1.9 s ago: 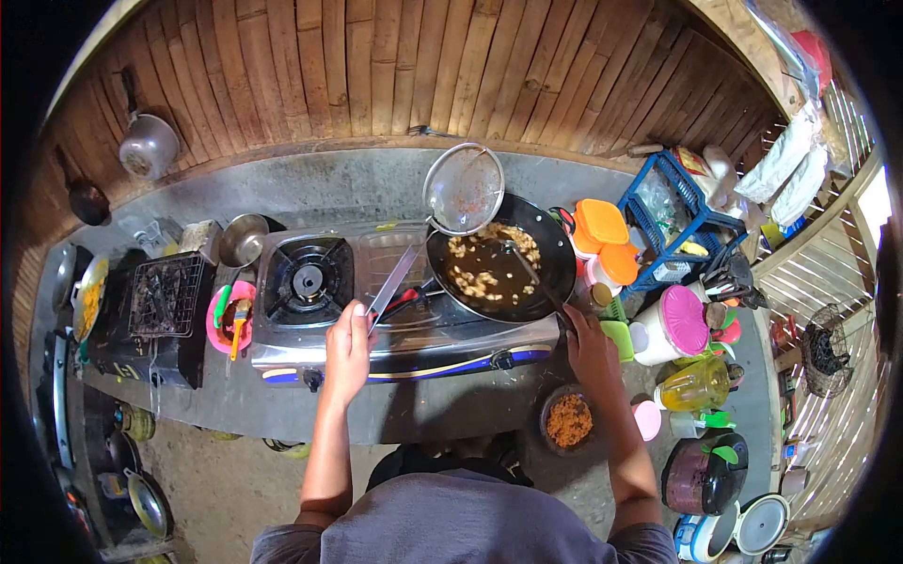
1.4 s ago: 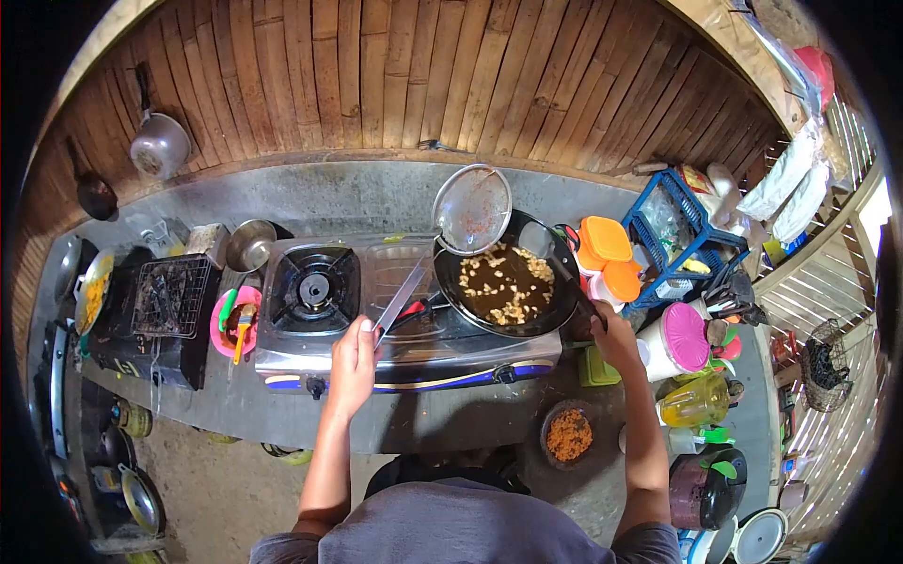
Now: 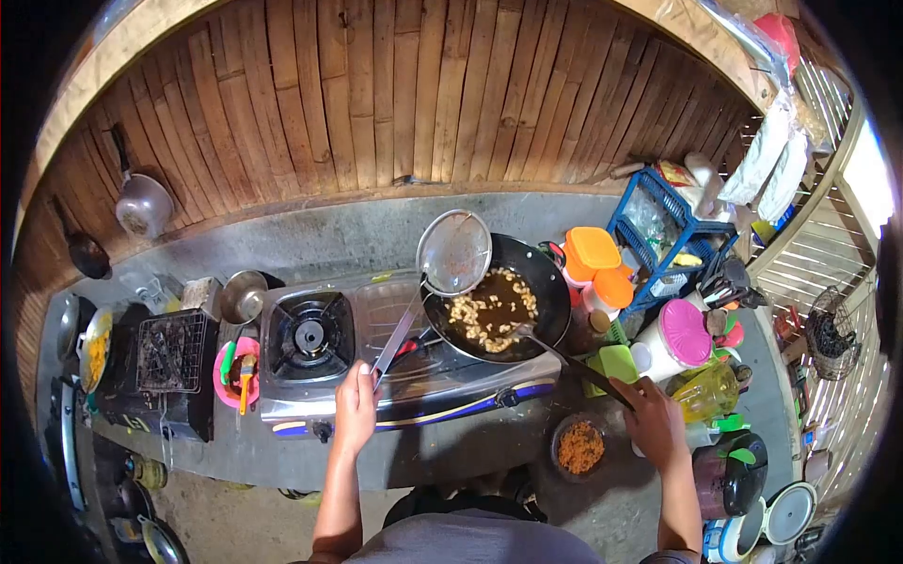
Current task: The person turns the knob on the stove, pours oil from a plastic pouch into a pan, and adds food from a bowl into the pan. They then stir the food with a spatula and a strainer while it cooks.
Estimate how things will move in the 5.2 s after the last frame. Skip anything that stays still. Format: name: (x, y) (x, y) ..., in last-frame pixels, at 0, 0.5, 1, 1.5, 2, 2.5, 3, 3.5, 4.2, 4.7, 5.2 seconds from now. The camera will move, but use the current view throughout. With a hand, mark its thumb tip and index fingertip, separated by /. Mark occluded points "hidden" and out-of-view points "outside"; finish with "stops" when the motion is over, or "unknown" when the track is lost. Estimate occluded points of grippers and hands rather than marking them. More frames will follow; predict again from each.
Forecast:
metal mesh strainer with long handle: (453, 255) (452, 250) (440, 247) (444, 247) (430, 243) (436, 236) (457, 239) (454, 239) (462, 239) (469, 239) (458, 242)
metal spatula with dark handle: (569, 362) (524, 343) (533, 312) (556, 288) (543, 321) (523, 329) (568, 304) (526, 311) (580, 368) (549, 354) (533, 302)
left hand: (364, 367)/(373, 382) (362, 364)/(373, 379) (352, 370)/(364, 385) (357, 371)/(369, 386) (343, 374)/(355, 391) (345, 368)/(356, 387) (357, 363)/(365, 385) (353, 370)/(363, 392) (362, 362)/(370, 385) stops
right hand: (630, 412)/(619, 379) (573, 393)/(569, 362) (562, 345)/(564, 326) (594, 320)/(591, 312) (563, 319)/(560, 330) (567, 352)/(562, 356) (595, 356)/(601, 329) (554, 346)/(553, 340) (622, 416)/(627, 385) (591, 406)/(593, 376) (569, 345)/(563, 318)

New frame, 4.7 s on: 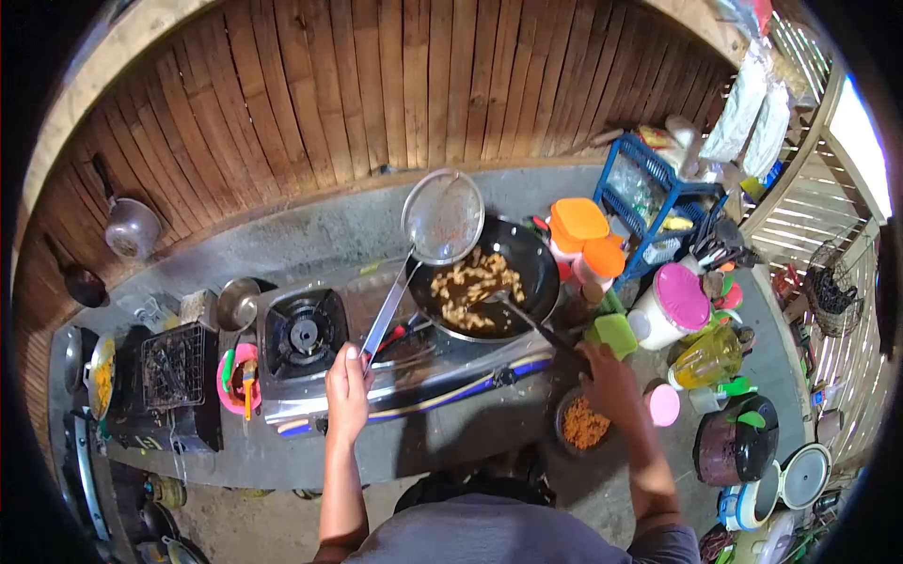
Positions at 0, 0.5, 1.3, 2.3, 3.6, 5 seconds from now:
metal mesh strainer with long handle: (442, 219) (432, 223) (437, 232) (427, 229) (411, 251) (387, 260)
metal spatula with dark handle: (538, 327) (517, 277) (567, 321) (543, 339) (511, 292) (538, 320)
left hand: (352, 348)/(363, 369) (350, 352)/(362, 371) (356, 351)/(368, 369) (348, 351)/(361, 367) (351, 367)/(360, 381) (340, 375)/(358, 389)
right hand: (586, 377)/(585, 346) (558, 317)/(549, 290) (618, 355)/(599, 330) (601, 381)/(585, 352) (543, 309)/(541, 306) (591, 360)/(587, 334)

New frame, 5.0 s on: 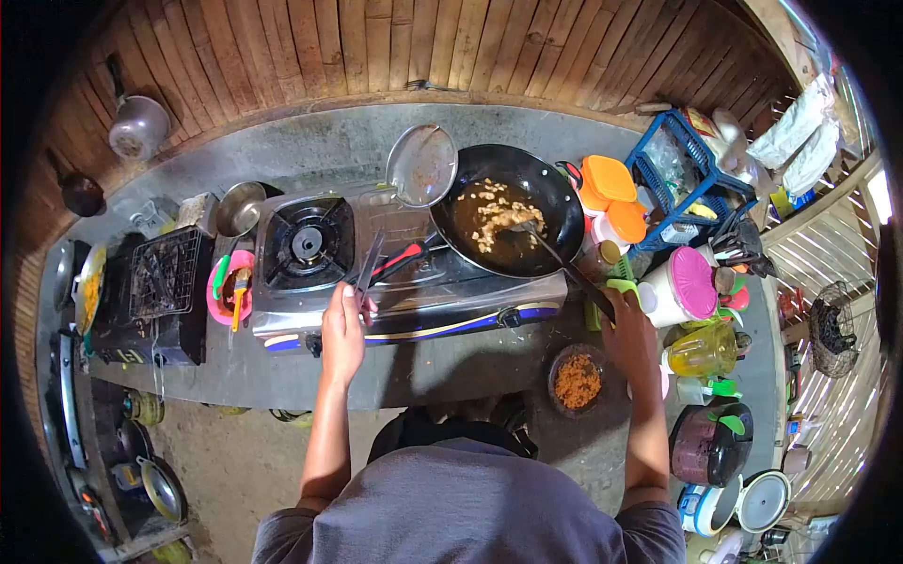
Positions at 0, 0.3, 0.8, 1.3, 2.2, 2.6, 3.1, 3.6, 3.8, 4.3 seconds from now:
metal mesh strainer with long handle: (420, 168) (416, 169) (415, 169) (426, 167) (436, 162) (433, 162) (439, 165) (435, 163) (436, 158) (448, 160)
metal spatula with dark handle: (563, 264) (538, 231) (551, 220) (586, 271) (551, 275) (532, 234) (546, 209) (584, 251) (593, 268) (619, 285)
left hand: (348, 286)/(363, 305) (346, 289)/(363, 306) (347, 288)/(364, 304) (353, 280)/(370, 297) (358, 278)/(374, 298) (355, 282)/(372, 301) (361, 282)/(378, 303) (356, 277)/(371, 299) (357, 272)/(371, 295) (365, 275)/(380, 295)
right hand: (609, 317)/(611, 290) (578, 278)/(577, 250) (588, 265)/(585, 237) (636, 322)/(628, 291) (602, 330)/(596, 296) (570, 282)/(566, 252) (575, 254)/(576, 226) (623, 301)/(617, 273) (644, 320)/(636, 294) (677, 348)/(667, 313)

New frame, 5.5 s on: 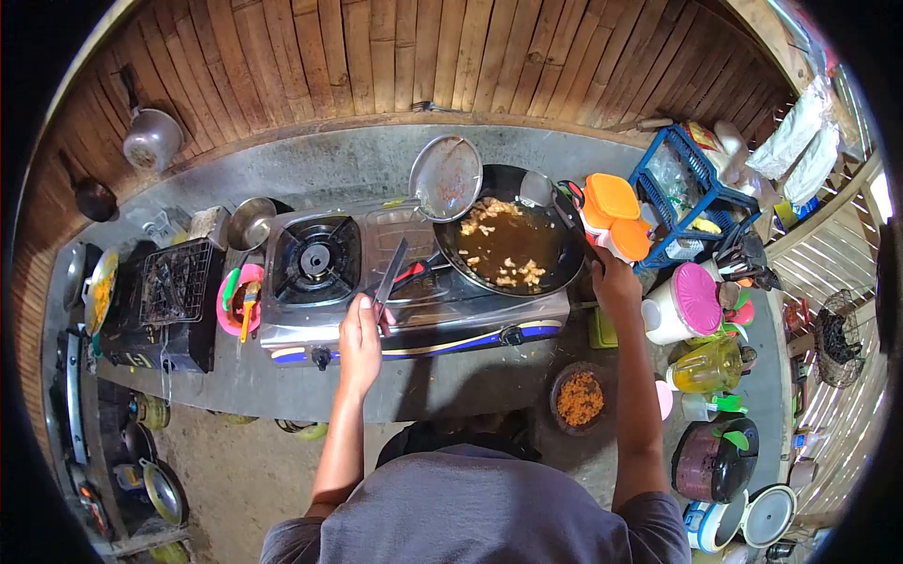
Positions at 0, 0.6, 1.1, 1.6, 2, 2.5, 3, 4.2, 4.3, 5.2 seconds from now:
metal spatula with dark handle: (569, 223) (533, 255) (545, 270) (590, 306) (538, 281) (557, 224) (562, 254) (559, 273) (558, 273) (546, 275)
right hand: (596, 266)/(600, 247) (569, 272)/(563, 265) (596, 314)/(593, 291) (641, 357)/(640, 328) (585, 329)/(584, 301) (586, 271)/(592, 249) (595, 283)/(595, 278) (606, 319)/(602, 309) (606, 321)/(603, 310) (596, 287)/(589, 287)

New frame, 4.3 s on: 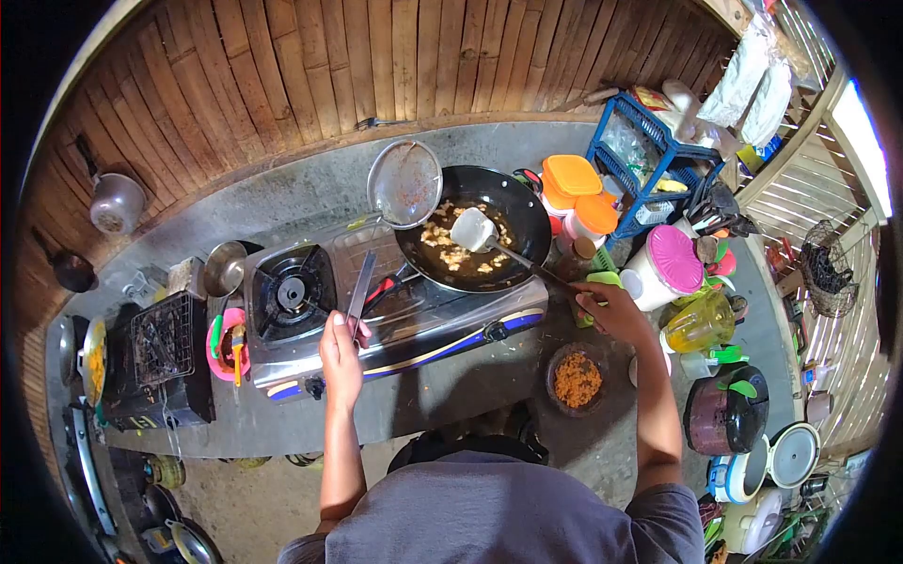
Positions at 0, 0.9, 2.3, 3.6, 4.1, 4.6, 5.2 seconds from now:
metal spatula with dark handle: (525, 262) (513, 266) (511, 257) (501, 262) (494, 272) (505, 265) (527, 280)
right hand: (581, 300)/(577, 289) (565, 268)/(559, 270) (565, 307)/(563, 284) (555, 312)/(553, 288) (550, 321)/(545, 296) (563, 316)/(558, 291) (586, 334)/(581, 308)

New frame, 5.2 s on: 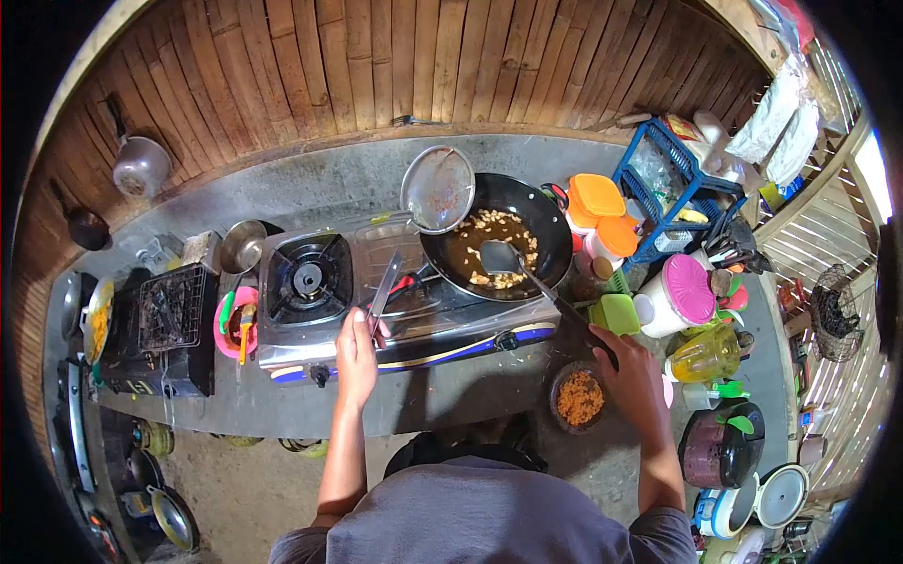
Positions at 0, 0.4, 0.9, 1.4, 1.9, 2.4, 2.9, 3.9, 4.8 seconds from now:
metal spatula with dark handle: (547, 293) (526, 285) (564, 308) (510, 262) (548, 217) (546, 269) (502, 273) (540, 306) (531, 236)
right hand: (598, 351)/(596, 326) (581, 344)/(579, 319) (624, 357)/(617, 326) (555, 307)/(546, 277) (588, 267)/(585, 241) (595, 294)/(586, 284) (565, 303)/(556, 292) (593, 361)/(586, 330) (558, 285)/(557, 258)

